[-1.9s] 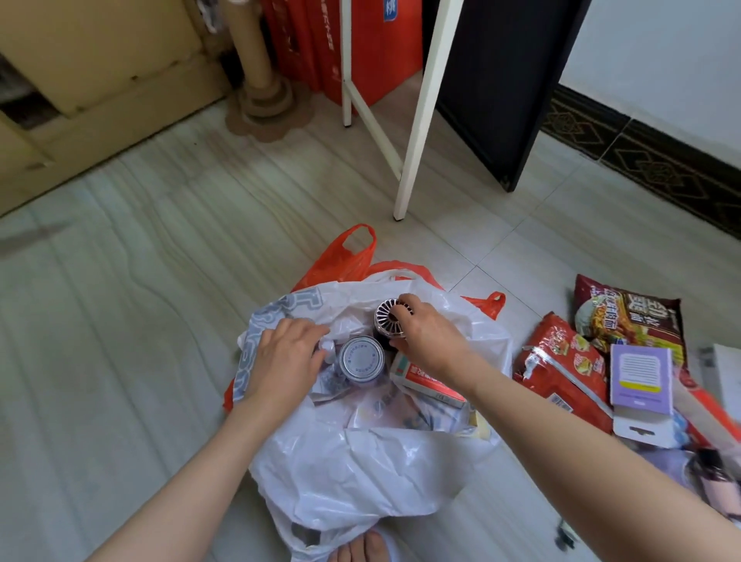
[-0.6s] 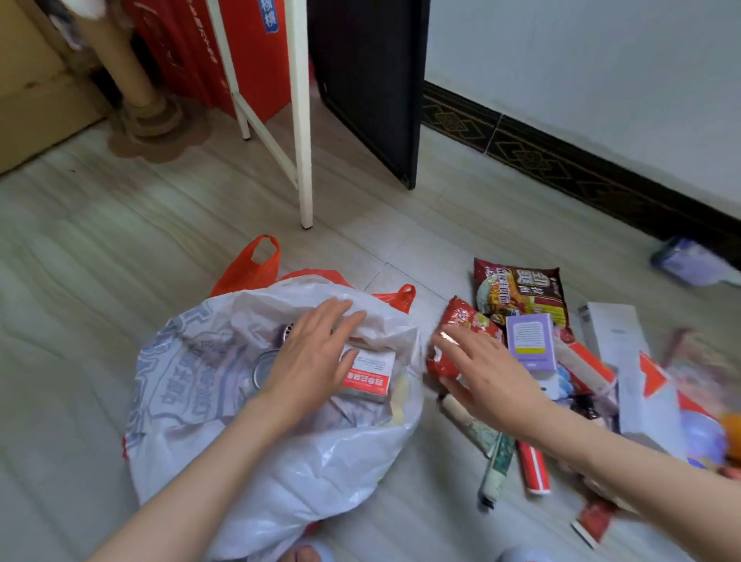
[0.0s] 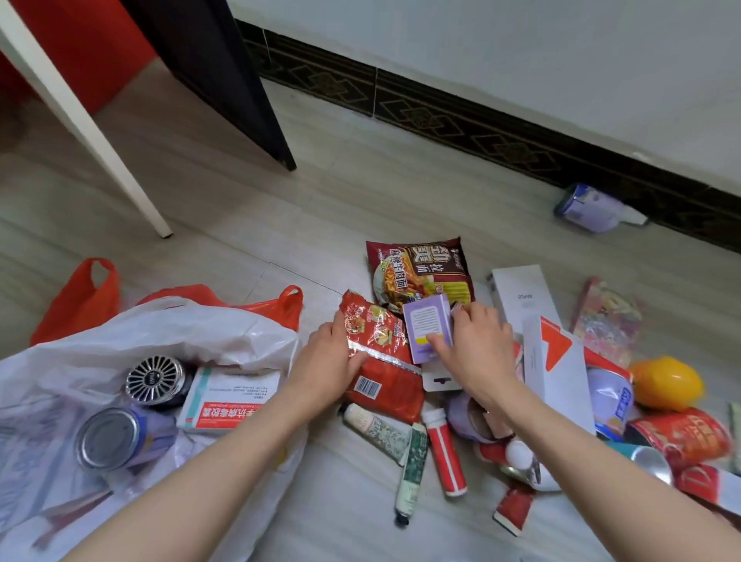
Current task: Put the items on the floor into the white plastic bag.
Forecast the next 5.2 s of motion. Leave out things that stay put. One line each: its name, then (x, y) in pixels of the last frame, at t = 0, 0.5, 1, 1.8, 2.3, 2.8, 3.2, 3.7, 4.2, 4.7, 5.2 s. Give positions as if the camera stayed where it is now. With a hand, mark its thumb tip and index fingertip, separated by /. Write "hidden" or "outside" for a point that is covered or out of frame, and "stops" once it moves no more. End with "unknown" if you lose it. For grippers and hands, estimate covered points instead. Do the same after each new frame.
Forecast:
red snack bag: (381, 357) (364, 350) (126, 428) (159, 429) (137, 436) stops
purple box with hang tab: (428, 330) (419, 328) (260, 394) (253, 395) stops
pale floral cream tube: (377, 432) (377, 432) (377, 432) (377, 432) (377, 432) (394, 437) (282, 427) outside hidden hidden hidden
small brown bottle with pink label: (496, 419) (496, 419) (496, 419) (496, 419) (493, 410) (495, 396) (367, 426) (217, 398) (222, 412) stops
green cream tube with black cap: (411, 473) (411, 473) (411, 473) (411, 473) (411, 473) (411, 473) (411, 473) (411, 473) (411, 473) (411, 473) (398, 451)
left hand: (367, 348)/(342, 309) (360, 344)/(344, 311) (93, 416)/(74, 384) (142, 422)/(90, 367) (367, 444)/(396, 396) (350, 453)/(360, 433) (254, 464)/(254, 427) outside (97, 479)/(98, 421) (396, 485)/(384, 434) (384, 469)/(383, 440)
right hand: (431, 326)/(455, 310) (426, 321)/(435, 302) (260, 383)/(266, 360) (300, 422)/(303, 391) (487, 431)/(501, 393) (496, 408)/(504, 390) (351, 443)/(353, 419) (186, 401)/(202, 415) (282, 429)/(279, 399) (469, 433)/(483, 378) (466, 423)/(472, 373)

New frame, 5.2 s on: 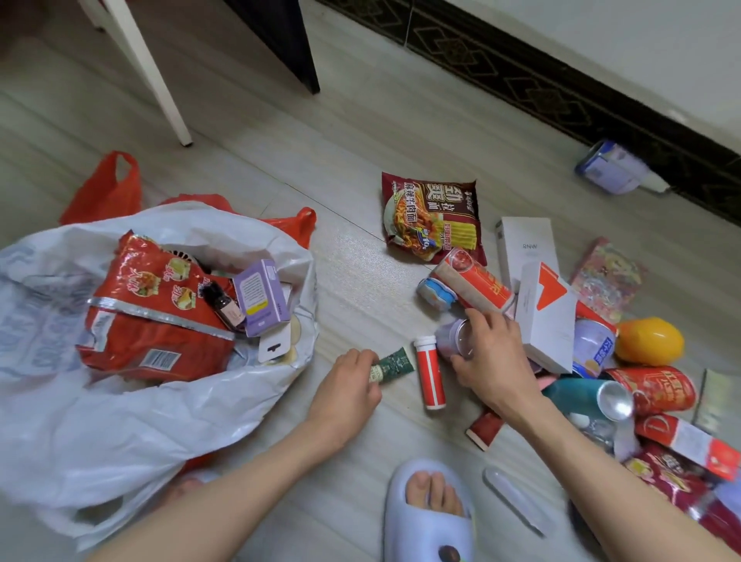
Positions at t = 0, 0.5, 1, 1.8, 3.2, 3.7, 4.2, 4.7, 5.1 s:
green cream tube with black cap: (388, 369) (175, 327) (17, 343) (135, 389) stops
lavender pull-tab can: (456, 338) (362, 299) (8, 243) (223, 373) (230, 388) stops
red tube with white cap: (430, 373) (430, 373) (430, 373) (430, 373) (430, 373) (395, 396) (212, 346) (172, 386) (182, 397)
red tube with white cap: (477, 378) (477, 378) (477, 378) (477, 378) (477, 378) (473, 377) (319, 337) (244, 327) (260, 340)
left hand: (373, 377)/(376, 354) (158, 336)/(142, 315) (12, 343)/outside (143, 412)/(127, 382) (353, 413)/(375, 374) (373, 387)/(380, 369) (204, 355)/(208, 321) (184, 414)/(181, 376) (184, 421)/(179, 385)
right hand: (454, 345)/(467, 303) (353, 321)/(365, 256) (2, 254)/outside (206, 391)/(211, 336) (494, 412)/(506, 371) (471, 373)/(479, 367) (325, 335)/(323, 305) (236, 326)/(229, 302) (254, 340)/(254, 319)

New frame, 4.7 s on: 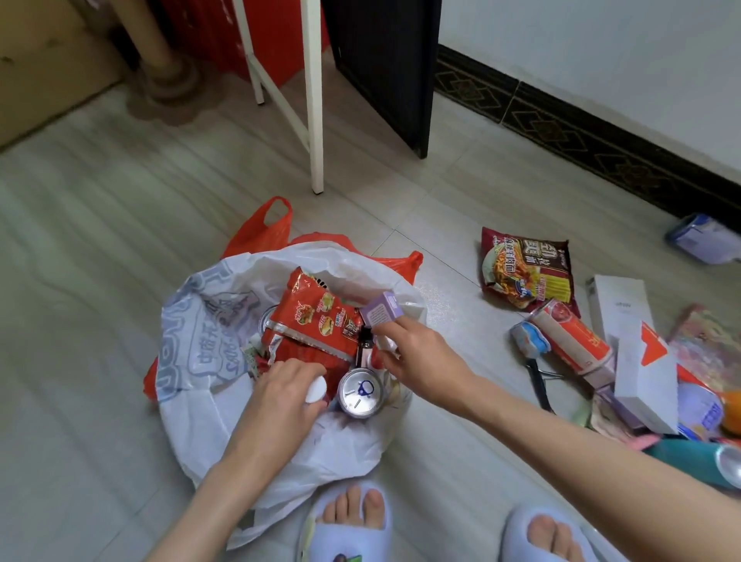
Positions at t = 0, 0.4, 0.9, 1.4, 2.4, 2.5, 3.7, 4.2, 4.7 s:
red tube with white cap: (383, 345) (391, 359) (376, 365) (381, 368) (373, 376) stops
white box with orange triangle: (646, 377) (646, 377) (646, 377) (646, 377) (646, 377) (646, 377) (605, 345) (303, 295) (197, 285)
teal spray can: (695, 460) (695, 460) (695, 460) (695, 460) (695, 460) (695, 460) (682, 420) (428, 288) (348, 276)
left hand: (323, 415)/(325, 381) (317, 422)/(320, 389) (314, 424)/(316, 385) (312, 426)/(317, 390) (462, 427)/(468, 396) (487, 434)/(495, 403) (593, 320)/(564, 318) (272, 261)/(252, 297) (151, 291)/(164, 302)
right hand: (380, 343)/(372, 323) (389, 357)/(386, 340) (382, 369)/(368, 356) (395, 360)/(383, 346) (612, 450)/(609, 418) (640, 463)/(637, 432) (727, 414)/outside (426, 280)/(444, 243) (350, 273)/(368, 244)

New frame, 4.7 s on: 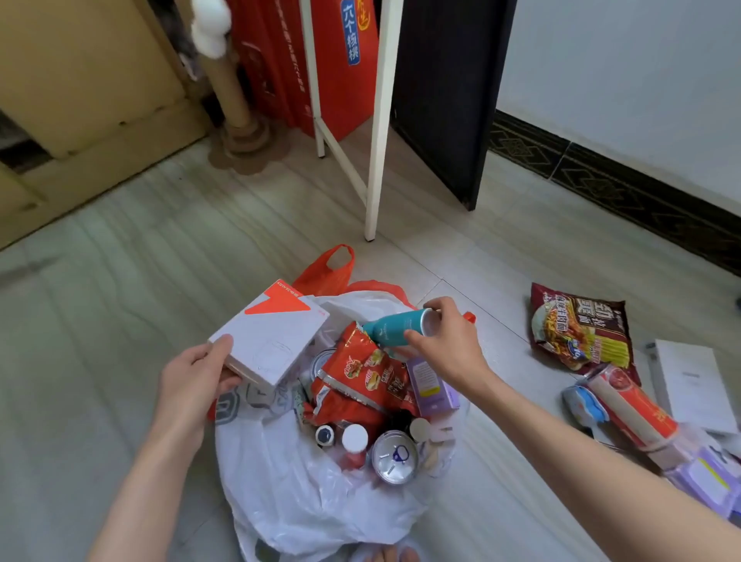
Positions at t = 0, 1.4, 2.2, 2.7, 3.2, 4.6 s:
white box with orange triangle: (270, 333) (293, 384) stops
teal spray can: (401, 328) (272, 369) (271, 363) stops
small blue and white packet: (585, 407) (585, 407) (585, 407) (585, 407) (585, 407) (349, 418)
lavender can with blue label: outside outside outside outside outside (491, 463)
white plastic bag: (336, 440) (342, 431) (336, 409) stops
left hand: (230, 336)/(239, 346) (197, 396)/(202, 391) (293, 390)/(275, 353) (601, 526)/(594, 477) (582, 417)/(601, 372) (361, 432)/(354, 409)
right hand: (406, 328)/(423, 300) (271, 367)/(258, 336) (350, 374)/(348, 348) outside outside (468, 501)/(475, 401)

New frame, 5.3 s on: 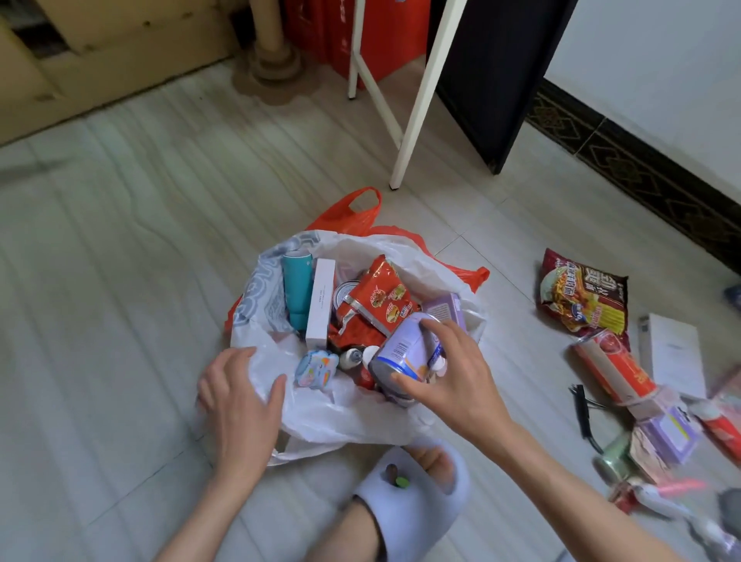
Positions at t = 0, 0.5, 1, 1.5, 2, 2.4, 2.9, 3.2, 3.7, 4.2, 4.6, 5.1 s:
lavender can with blue label: (405, 357) (294, 374) (292, 393) (303, 405) stops
red and beige porridge can: (615, 367) (615, 367) (615, 367) (615, 367) (615, 367) (615, 367) (612, 373) (600, 382) (534, 345) (292, 333) (280, 344) (287, 325)
small pale pink box: (653, 402) (653, 402) (653, 402) (653, 402) (653, 402) (653, 402) (652, 400) (665, 404) (613, 395) (450, 351) (421, 328) (408, 332)
left hand: (276, 374)/(249, 352) (227, 414)/(227, 400) (224, 407)/(231, 398) (300, 398)/(292, 368) (568, 397)/(572, 362) (595, 373)/(629, 346) (608, 357)/(631, 338) (599, 389)/(611, 351) (548, 371)/(551, 305) (302, 348)/(277, 287) (300, 326)/(278, 306) (285, 324)/(268, 284)
right hand: (394, 375)/(413, 320) (300, 407)/(269, 340) (325, 402)/(301, 404) (366, 410)/(357, 371) (691, 404)/(699, 358) (683, 432)/(699, 409) (641, 405)/(669, 370) (654, 405)/(686, 368) (606, 403)/(637, 338) (441, 354)/(439, 285) (404, 333)/(415, 279) (401, 349)/(412, 307)

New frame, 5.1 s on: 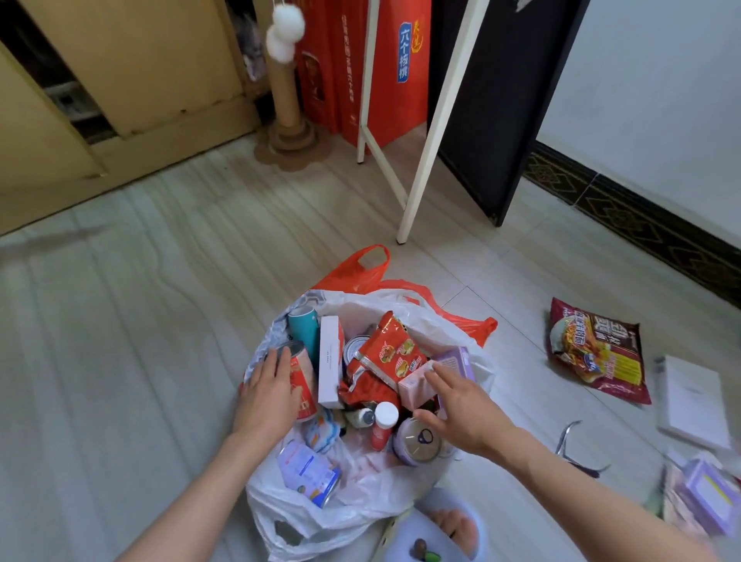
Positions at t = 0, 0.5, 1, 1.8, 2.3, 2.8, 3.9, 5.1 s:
red and beige porridge can: (299, 380) (284, 368) (284, 368) (284, 368) (284, 368) (284, 368) (284, 368) hidden
purple box with hang tab: (711, 495) (711, 495) (711, 495) (725, 492) (658, 473) (469, 371) (404, 397) (404, 397)
black and silver metal clip tool: (575, 458) (575, 458) (575, 458) (563, 453) (532, 437) (359, 374) hidden hidden
left hand: (297, 380)/(282, 340) (474, 406)/(477, 362) (556, 488)/(577, 455) (559, 448)/(557, 434) (529, 437)/(529, 438) (346, 383)/(347, 370) (483, 444)/(487, 404) (680, 523)/(666, 513)
right hand: (411, 406)/(421, 361) (573, 418)/(577, 361) (739, 546)/outside (700, 493)/(738, 507) (648, 499)/(662, 476) (462, 400)/(478, 363) (597, 413)/(607, 370) (697, 551)/outside

